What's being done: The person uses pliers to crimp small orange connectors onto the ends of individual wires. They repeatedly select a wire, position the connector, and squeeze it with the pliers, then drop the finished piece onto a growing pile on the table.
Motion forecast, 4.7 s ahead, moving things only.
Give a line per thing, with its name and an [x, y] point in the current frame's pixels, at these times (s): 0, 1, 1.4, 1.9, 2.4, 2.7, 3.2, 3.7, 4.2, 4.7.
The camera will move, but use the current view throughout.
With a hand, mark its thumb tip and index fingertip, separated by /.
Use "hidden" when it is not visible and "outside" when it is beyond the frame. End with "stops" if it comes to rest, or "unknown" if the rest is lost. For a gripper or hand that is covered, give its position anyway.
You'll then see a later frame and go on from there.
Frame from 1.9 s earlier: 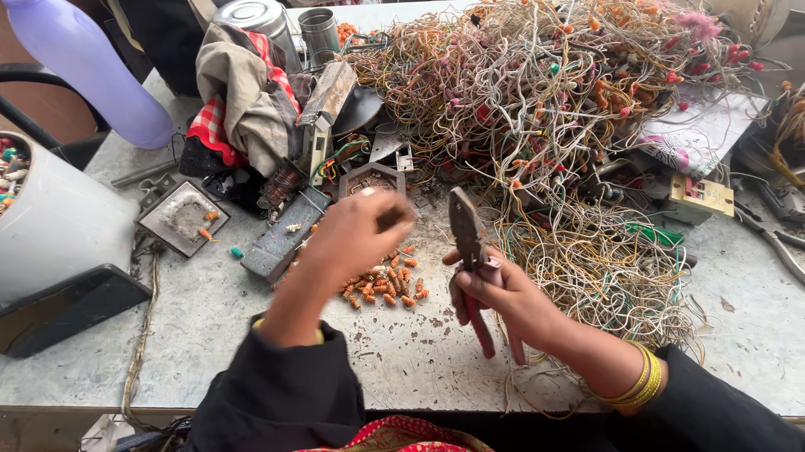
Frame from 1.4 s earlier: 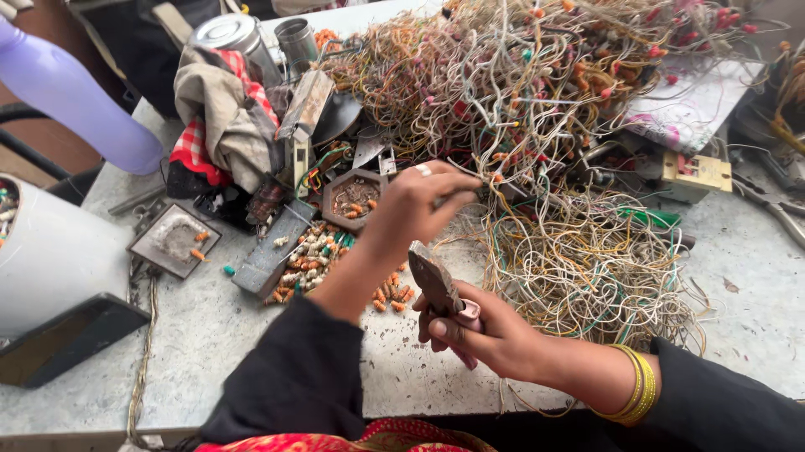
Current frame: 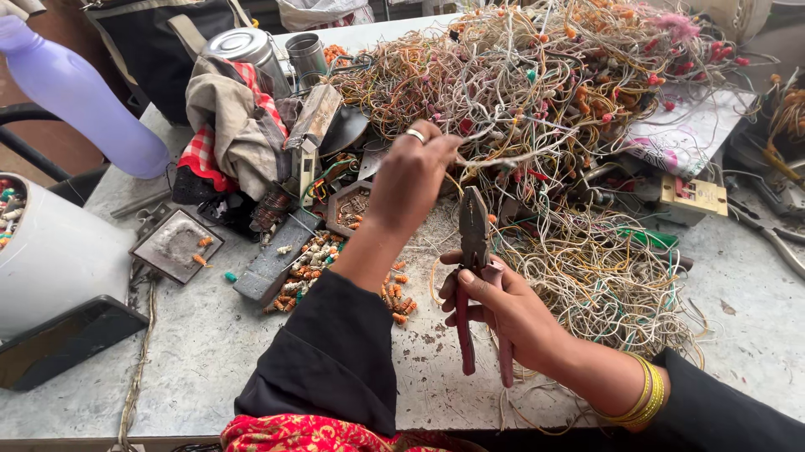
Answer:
red-handled pliers: [477, 261] [491, 249] [479, 252] [496, 245] [508, 237] [507, 239] [493, 244] [489, 247] [497, 239] [512, 233]
orange connector with white wire: [484, 161] [487, 165] [484, 173] [501, 194] [493, 202] [475, 179] [455, 149] [484, 183] [489, 195] [491, 200]
left hand: [452, 152]/[458, 141] [473, 182]/[479, 162] [475, 186]/[481, 168] [489, 215]/[501, 197] [499, 214]/[496, 194] [471, 180]/[470, 162] [450, 163]/[452, 144] [479, 195]/[481, 177] [483, 203]/[489, 192] [491, 212]/[488, 195]
right hand: [465, 273]/[446, 261] [475, 263]/[467, 222] [470, 273]/[454, 252] [491, 259]/[473, 230] [493, 253]/[487, 234] [491, 250]/[468, 223] [482, 262]/[469, 219] [480, 268]/[471, 241] [487, 261]/[484, 225] [488, 256]/[489, 239]

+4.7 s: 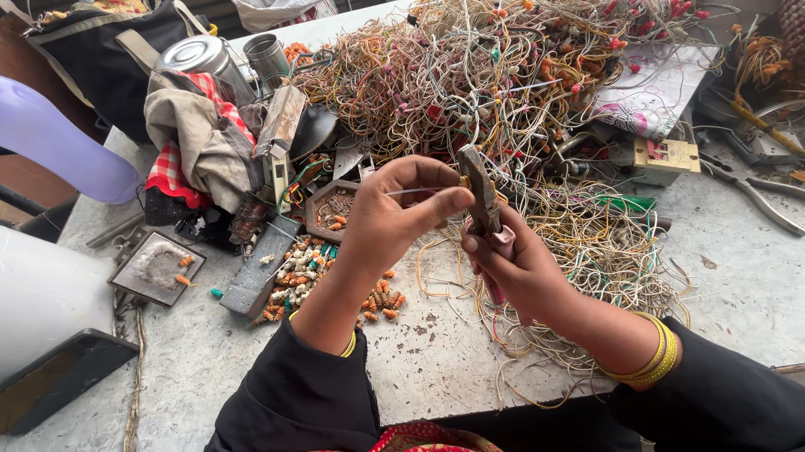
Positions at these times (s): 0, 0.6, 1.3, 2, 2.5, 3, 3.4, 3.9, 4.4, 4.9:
red-handled pliers: [488, 216] [528, 222] [501, 238] [487, 228] [462, 240] [456, 238] [468, 237] [473, 232] [472, 233] [456, 258]
orange connector with white wire: [462, 185] [378, 241] [336, 263] stops
orange connector with yellow wire: hidden hidden hidden [436, 157] [390, 120] [436, 156] [465, 182] [442, 167] [434, 181] [413, 152]
left hand: [462, 197]/[457, 180] [368, 243]/[358, 219] [494, 230]/[506, 195] [431, 166]/[438, 150] [386, 133]/[389, 122] [428, 163]/[427, 151] [455, 189]/[458, 175] [447, 177]/[436, 159] [444, 198]/[444, 172] [417, 158]/[409, 146]
right hand: [466, 242]/[466, 225] [522, 241]/[477, 211] [524, 227]/[458, 226] [492, 227]/[462, 229] [465, 239]/[441, 237] [461, 247]/[441, 234] [470, 235]/[451, 226] [473, 242]/[458, 216] [470, 248]/[458, 219] [456, 271]/[431, 253]

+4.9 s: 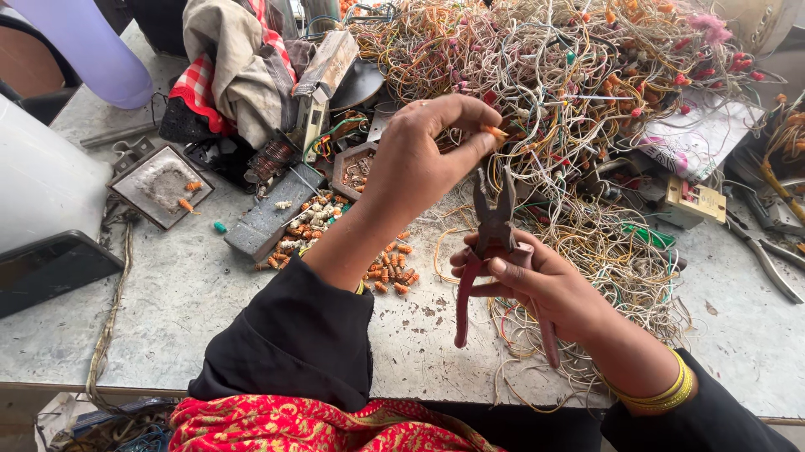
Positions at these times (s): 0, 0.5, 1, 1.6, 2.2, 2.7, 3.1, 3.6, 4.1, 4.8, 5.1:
red-handled pliers: [497, 249] [525, 231] [539, 232] [531, 228] [537, 225] [602, 213] [619, 209] [612, 204] [565, 215] [560, 216] [535, 228]
orange connector with white wire: [375, 226] [375, 226] [375, 226] [375, 226] [375, 226] [375, 226] [375, 226] [375, 226] [375, 226] [460, 230] [487, 153]
orange connector with yellow wire: [496, 132] [537, 180] [549, 183] [536, 179] [541, 180] hidden hidden hidden hidden hidden hidden
left hand: [498, 139]/[493, 125] [526, 187]/[531, 171] [539, 196]/[546, 177] [528, 186]/[537, 168] [540, 189]/[542, 172] [399, 197]/[399, 199] [380, 221]/[378, 202] [388, 209]/[384, 198] [448, 189]/[459, 176] [453, 231]/[453, 220] [482, 160]/[488, 141]
right hand: [497, 261]/[471, 239] [520, 238]/[506, 215] [524, 239]/[518, 223] [528, 233]/[508, 235] [517, 234]/[486, 257] [609, 198]/[582, 204] [648, 180]/[623, 192] [631, 177]/[610, 190] [559, 211]/[520, 208] [548, 216]/[514, 209] [527, 233]/[492, 214]

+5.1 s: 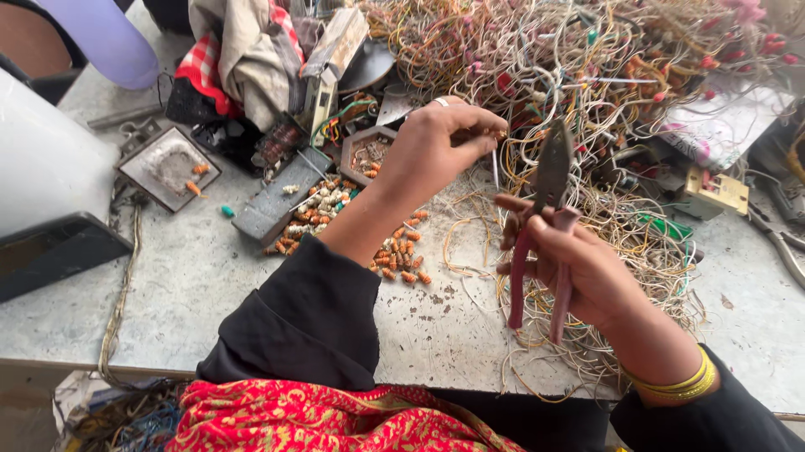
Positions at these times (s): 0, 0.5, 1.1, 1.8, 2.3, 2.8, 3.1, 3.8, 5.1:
red-handled pliers: [547, 216] [527, 227] [531, 219] [548, 212] [561, 213] [547, 213] stops
orange connector with white wire: [498, 136] [522, 124] [547, 157] [562, 158] [574, 155] [558, 152] [557, 150] [563, 155] [548, 155]
left hand: [493, 144]/[499, 123] [509, 133]/[522, 114] [533, 162]/[541, 150] [548, 178]/[551, 162] [560, 181]/[556, 163] [548, 169]/[542, 145] [547, 167]/[540, 145] [548, 171]/[556, 145] [546, 175]/[541, 147]
right hand: [538, 222]/[502, 201] [530, 236]/[490, 221] [530, 231]/[500, 210] [530, 231]/[517, 213] [534, 227]/[529, 214] [532, 227]/[521, 206] [523, 234]/[517, 212] [526, 233]/[526, 198] [520, 217]/[517, 200]

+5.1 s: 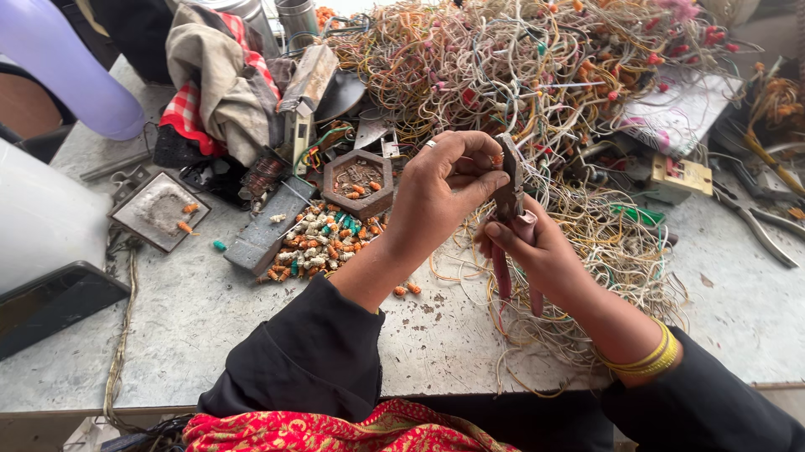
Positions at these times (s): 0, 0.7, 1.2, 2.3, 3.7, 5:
orange connector with white wire: [498, 161] [501, 164] [499, 163] [512, 173] [495, 175] [497, 170]
left hand: [504, 178]/[496, 153] [504, 177]/[494, 159] [503, 178]/[495, 160] [514, 188]/[507, 167] [496, 187]/[494, 166] [496, 179]/[493, 161]
right hand: [489, 219]/[485, 203] [492, 230]/[501, 205] [495, 237]/[504, 209] [487, 231]/[497, 228] [508, 251]/[504, 210] [500, 239]/[502, 223]

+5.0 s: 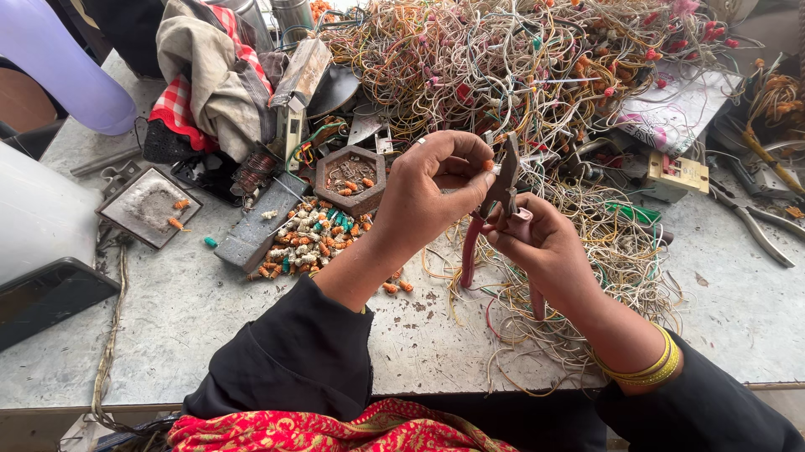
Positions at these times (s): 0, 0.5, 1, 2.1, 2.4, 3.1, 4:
red-handled pliers: [501, 211] [500, 212] [483, 225] [496, 239] [498, 237] [501, 220] [495, 220]
orange connector with white wire: [489, 166] [489, 180] [471, 202] [471, 223] [471, 220] [384, 213] [384, 212]
left hand: [489, 176]/[486, 157] [486, 191]/[486, 171] [468, 213]/[462, 193] [462, 236]/[453, 214] [463, 235]/[453, 212] [371, 212]/[372, 202] [348, 210]/[342, 209]
right hand: [493, 236]/[496, 221] [483, 237]/[492, 216] [463, 257]/[477, 233] [469, 258]/[473, 215] [467, 260]/[472, 242] [495, 239]/[485, 222] [495, 227]/[485, 220]

